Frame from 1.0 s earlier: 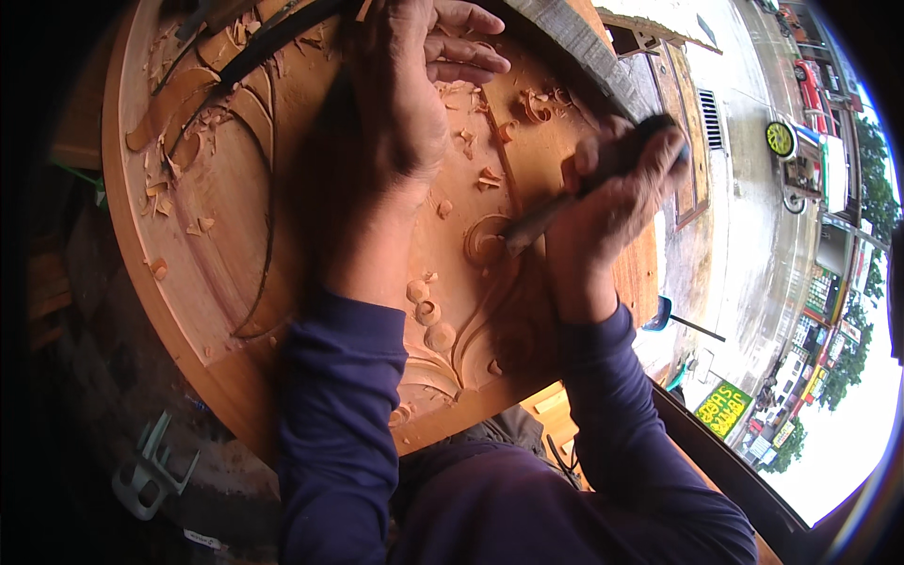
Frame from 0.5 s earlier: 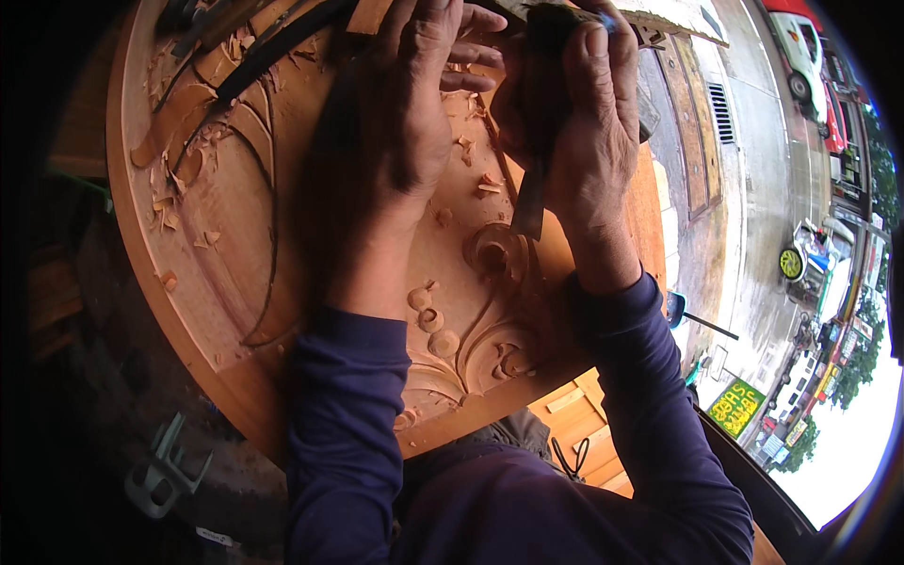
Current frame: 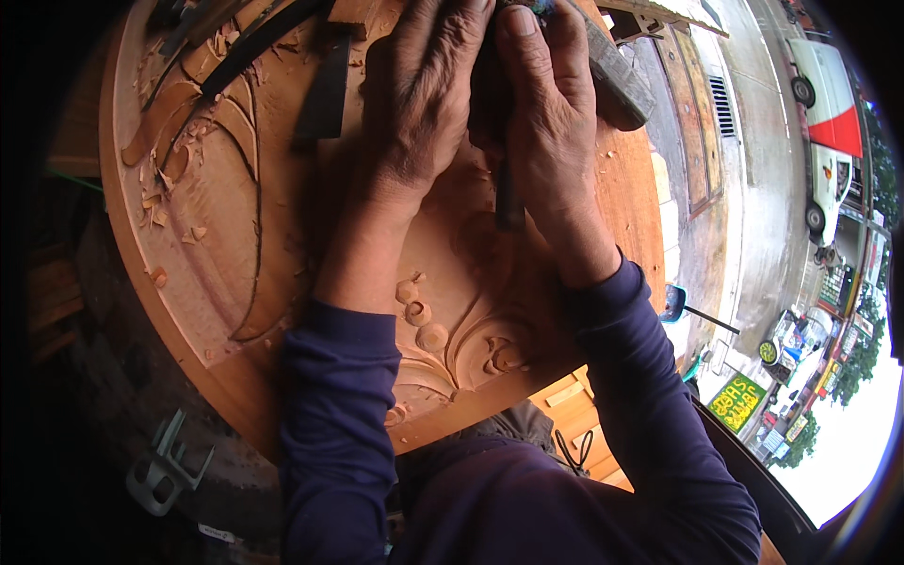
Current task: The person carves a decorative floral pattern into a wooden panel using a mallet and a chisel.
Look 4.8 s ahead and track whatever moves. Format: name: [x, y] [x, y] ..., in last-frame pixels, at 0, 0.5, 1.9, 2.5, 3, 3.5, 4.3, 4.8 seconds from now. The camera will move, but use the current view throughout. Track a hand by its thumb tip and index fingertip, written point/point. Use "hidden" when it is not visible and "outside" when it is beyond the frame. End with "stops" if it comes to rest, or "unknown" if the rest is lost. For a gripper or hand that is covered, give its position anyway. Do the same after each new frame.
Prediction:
dark-handled carving chisel: [504, 120] [564, 123] [521, 114] [510, 132] [520, 146] [524, 142] [654, 264] [562, 127]
left hand: outside outside outside/[511, 1] [492, 0]/outside [529, 21]/[561, 20] [525, 18]/[553, 9] [551, 1]/[551, 9] outside
right hand: [520, 16]/outside [604, 29]/[569, 9] [549, 19]/outside [520, 40]/[495, 2] [563, 68]/[542, 36] [586, 26]/[553, 2] [741, 260]/[732, 200] [629, 40]/[603, 8]

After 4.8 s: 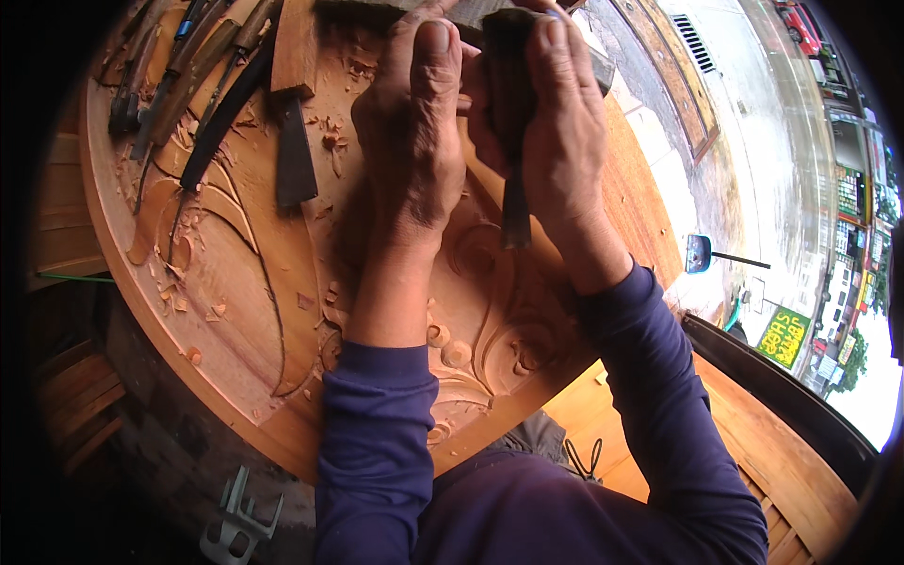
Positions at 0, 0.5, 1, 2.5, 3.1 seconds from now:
dark-handled carving chisel: [513, 127] [500, 159] [505, 165] [539, 203] [536, 219]
left hand: [418, 18]/[454, 5] [482, 57]/[493, 40] [509, 62]/[517, 45] [580, 96]/[587, 102] [593, 108]/[589, 118]
right hand: [546, 18]/outside [518, 60]/[498, 28] [547, 73]/[521, 39] [603, 130]/[593, 91] [606, 145]/[593, 111]

